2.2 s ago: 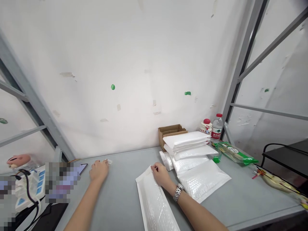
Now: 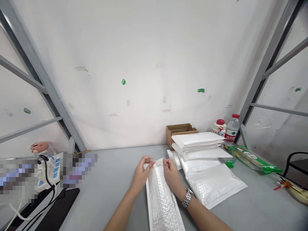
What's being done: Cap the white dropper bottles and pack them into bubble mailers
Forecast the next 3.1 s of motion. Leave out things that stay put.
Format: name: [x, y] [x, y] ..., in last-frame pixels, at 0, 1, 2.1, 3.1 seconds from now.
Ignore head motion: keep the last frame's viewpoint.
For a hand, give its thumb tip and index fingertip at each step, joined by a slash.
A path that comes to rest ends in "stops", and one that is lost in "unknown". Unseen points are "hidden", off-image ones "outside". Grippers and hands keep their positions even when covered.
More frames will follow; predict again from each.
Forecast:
white bubble mailer: [162, 200] [160, 198] [154, 192] [129, 154]
left hand: [153, 161]/[153, 159] [159, 166]/[164, 161] [152, 160]/[151, 162] [111, 151]/[111, 149]
right hand: [164, 160]/[164, 166] [169, 157]/[168, 162] [153, 168]/[157, 176] [146, 184]/[155, 186]

